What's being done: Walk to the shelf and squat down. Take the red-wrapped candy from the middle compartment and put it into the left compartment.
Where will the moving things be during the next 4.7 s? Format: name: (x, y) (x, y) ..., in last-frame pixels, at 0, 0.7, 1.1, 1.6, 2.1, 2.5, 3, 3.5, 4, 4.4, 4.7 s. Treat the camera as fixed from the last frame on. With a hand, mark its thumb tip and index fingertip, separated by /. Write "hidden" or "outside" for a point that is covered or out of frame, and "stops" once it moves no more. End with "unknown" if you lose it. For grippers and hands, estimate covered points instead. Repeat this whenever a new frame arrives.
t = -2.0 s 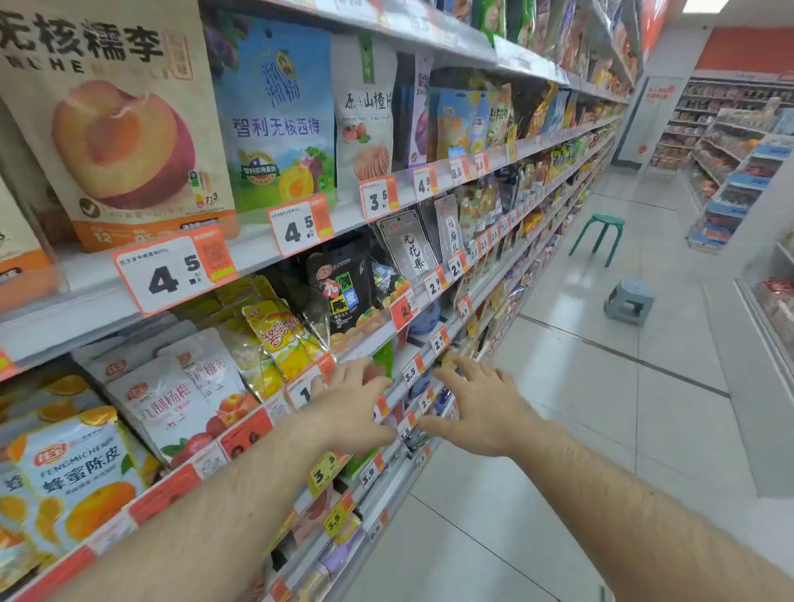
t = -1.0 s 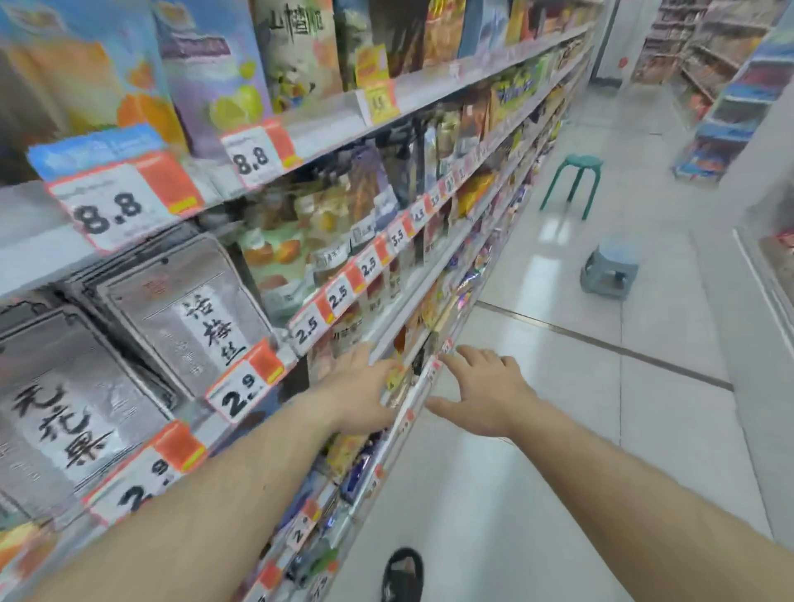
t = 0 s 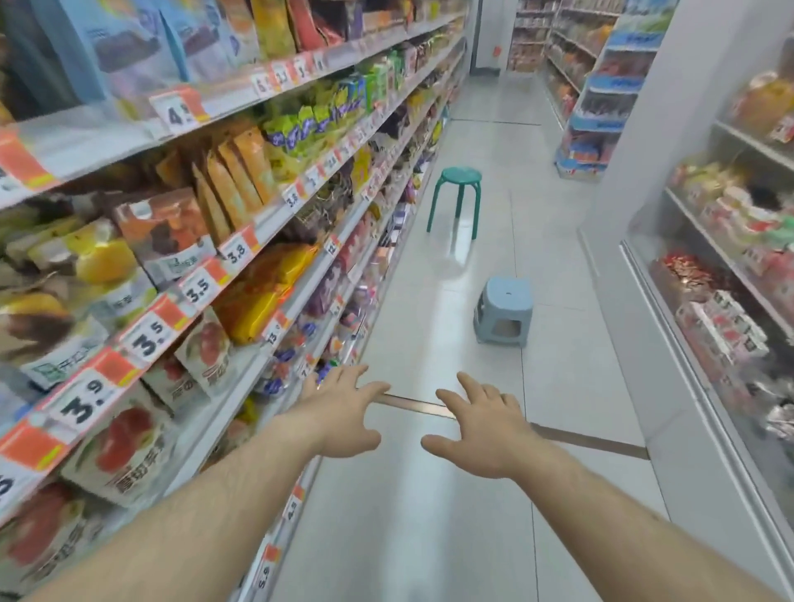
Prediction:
left hand: (376, 431)/(390, 380) (460, 285)/(466, 278) (510, 241)/(510, 240) (530, 209)/(533, 210) (569, 195)/(576, 200) (624, 201)/(631, 205) (633, 235)/(647, 240) (651, 273)/(667, 269) (660, 270)/(669, 270) (655, 266)/(663, 266) (644, 265)/(655, 266)
right hand: (423, 433)/(438, 385) (496, 268)/(499, 261) (534, 237)/(532, 236) (549, 212)/(551, 214) (582, 198)/(590, 201) (630, 205)/(639, 210) (636, 236)/(653, 240) (649, 278)/(667, 274) (669, 278)/(675, 281) (660, 273)/(665, 277) (653, 272)/(657, 277)

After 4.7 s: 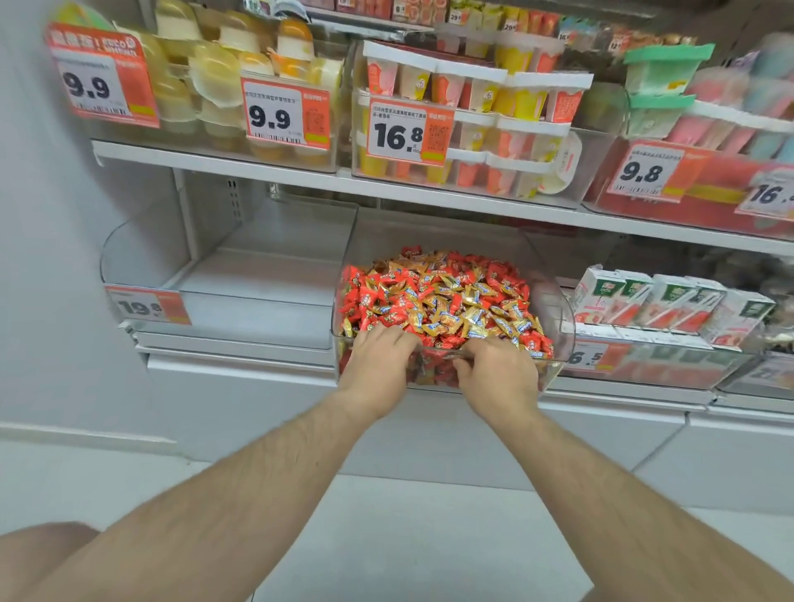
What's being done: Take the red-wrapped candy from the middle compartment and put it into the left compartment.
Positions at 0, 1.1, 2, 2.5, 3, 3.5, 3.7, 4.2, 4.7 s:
clear bin of mixed red and gold candies: (447, 313) (456, 319) (444, 329) stops
clear bin with 19.8 price tag: (233, 279) (234, 296) (227, 296) stops
bunch of red-wrapped candies: hidden hidden hidden hidden (395, 299) (385, 303) (383, 329) (394, 268) (397, 282)
bunch of red-wrapped candies: hidden hidden hidden hidden (490, 292) (458, 321) (458, 315) (510, 293) (517, 280)
left hand: (398, 355)/(420, 334) (314, 328)/(318, 331) (404, 306)/(416, 302) (388, 318)/(404, 302) (398, 320)/(397, 304) (380, 304)/(397, 312) (387, 333)/(400, 328) (394, 265)/(384, 272) (411, 289)/(389, 278)
right hand: (457, 350)/(467, 350) (374, 353)/(376, 337) (464, 296)/(465, 302) (467, 309)/(445, 279) (497, 285)/(500, 276) (457, 321)/(439, 310) (452, 307)/(457, 310) (499, 280)/(490, 275) (491, 280)/(501, 285)

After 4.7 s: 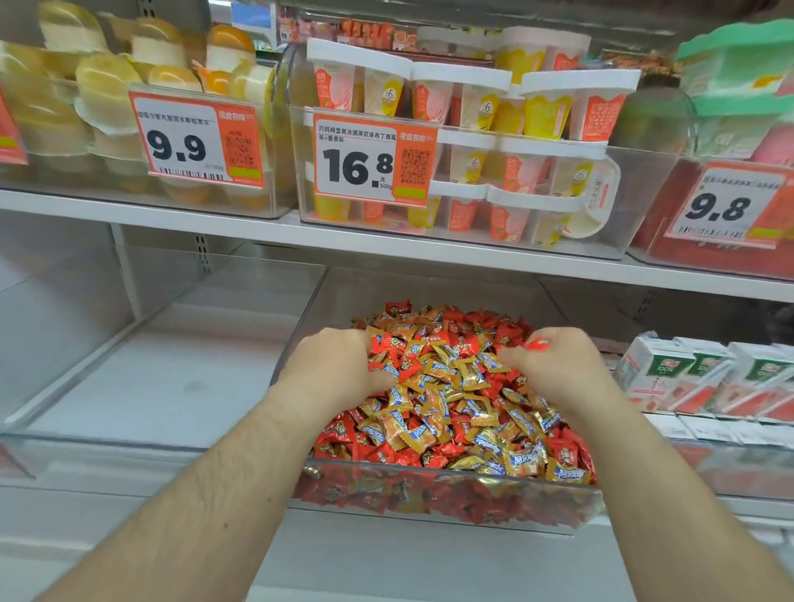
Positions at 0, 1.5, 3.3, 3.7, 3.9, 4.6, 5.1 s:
bunch of red-wrapped candies: (376, 354) (181, 418) stops
bunch of red-wrapped candies: (536, 346) (235, 403) stops
bunch of red-wrapped candies: hidden hidden (352, 370) (353, 372) (354, 374) (355, 378) (363, 395)
bunch of red-wrapped candies: hidden hidden (502, 374) (517, 360) (530, 361) hidden hidden
left hand: (391, 369)/(363, 351) (173, 362)/(185, 321) (320, 362)/(366, 367) unknown
right hand: (502, 355)/(517, 361) (225, 312)/(248, 310) (509, 367)/(491, 355) (539, 365)/(511, 356) (557, 378)/(526, 367) (559, 423)/(558, 430) (565, 402)/(595, 423)

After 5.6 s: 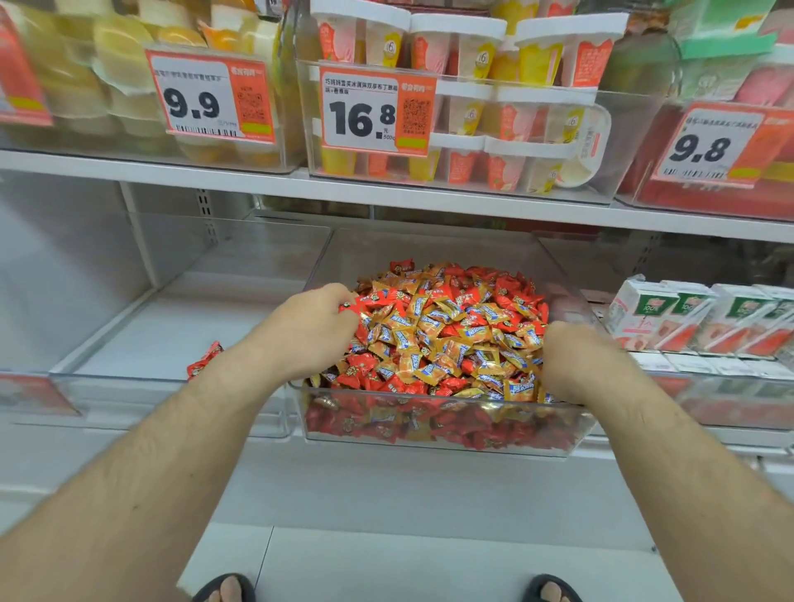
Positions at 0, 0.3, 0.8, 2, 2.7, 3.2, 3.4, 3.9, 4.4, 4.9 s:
bunch of red-wrapped candies: (354, 308) (352, 300) (349, 287) (177, 402) hidden hidden hidden hidden hidden hidden
bunch of red-wrapped candies: hidden (538, 333) (518, 325) (231, 397) hidden hidden hidden hidden hidden hidden
bunch of red-wrapped candies: hidden hidden hidden hidden (391, 294) (381, 290) (373, 292) (377, 309) (387, 310) (390, 303)
bunch of red-wrapped candies: hidden hidden hidden hidden hidden hidden hidden hidden (505, 315) (528, 318)
left hand: (348, 305)/(358, 305) (373, 365)/(351, 353) (370, 306)/(354, 307) (197, 299)/(202, 276) (396, 299)/(411, 279) (384, 296)/(400, 283) (375, 298)/(388, 281) (364, 321)/(390, 296) (384, 314)/(397, 299) (418, 324)/(415, 311)
right hand: (563, 363)/(554, 358) (543, 317)/(531, 294) (511, 309)/(504, 285) (275, 221)/(271, 243) (493, 281)/(492, 287) (433, 250)/(442, 268) (410, 277)/(407, 279) (461, 297)/(437, 311) (521, 320)/(496, 309) (548, 310)/(510, 304)

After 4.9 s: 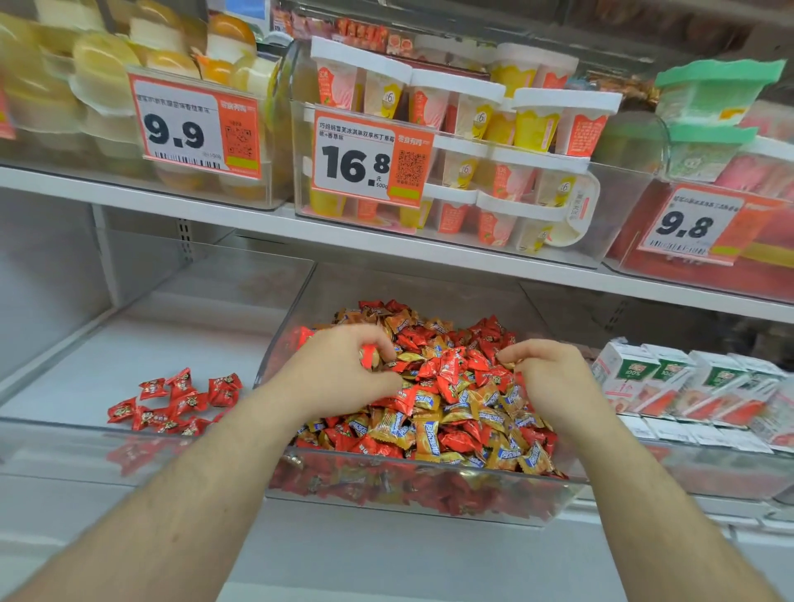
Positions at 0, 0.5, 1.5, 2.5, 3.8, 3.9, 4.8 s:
bunch of red-wrapped candies: (370, 356) (366, 332) (377, 385) (135, 319) (123, 407) hidden hidden
bunch of red-wrapped candies: (511, 376) (450, 383) (444, 373) (282, 327) (171, 393) hidden hidden
left hand: (398, 377)/(396, 363) (391, 329)/(373, 348) (385, 402)/(400, 370) (170, 295)/(182, 300) (323, 333)/(358, 318) (345, 344)/(379, 332) (374, 335)/(406, 339)
right hand: (532, 370)/(494, 361) (432, 400)/(442, 389) (444, 380)/(439, 356) (260, 301)/(257, 310) (430, 303)/(404, 312) (459, 313)/(435, 319) (475, 355)/(458, 355)

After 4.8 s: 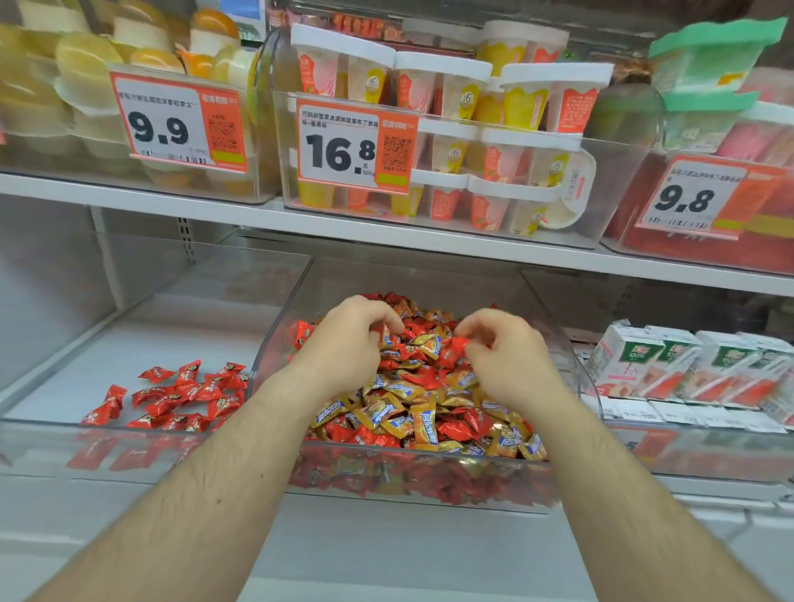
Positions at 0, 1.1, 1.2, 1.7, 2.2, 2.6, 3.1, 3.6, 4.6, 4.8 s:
bunch of red-wrapped candies: (387, 338) (361, 332) (369, 335) (447, 402) (402, 316) (165, 307) (116, 351) (153, 412) hidden hidden
bunch of red-wrapped candies: (459, 346) (457, 351) (469, 350) (487, 409) (498, 382) (368, 349) (184, 334) (197, 390) hidden hidden
left hand: (369, 326)/(402, 329) (354, 326)/(369, 333) (352, 330)/(385, 330) (465, 428)/(464, 417) (399, 305)/(392, 325) (191, 285)/(195, 301) (114, 342)/(138, 334) (183, 321)/(214, 281) (383, 350)/(402, 332) (376, 345)/(396, 329)
right hand: (472, 343)/(454, 343) (451, 350)/(466, 357) (472, 347)/(487, 356) (478, 430)/(463, 398) (474, 342)/(468, 364) (346, 302)/(343, 324) (167, 301)/(186, 322) (236, 307)/(225, 325) (438, 305)/(444, 315) (409, 302)/(426, 314)

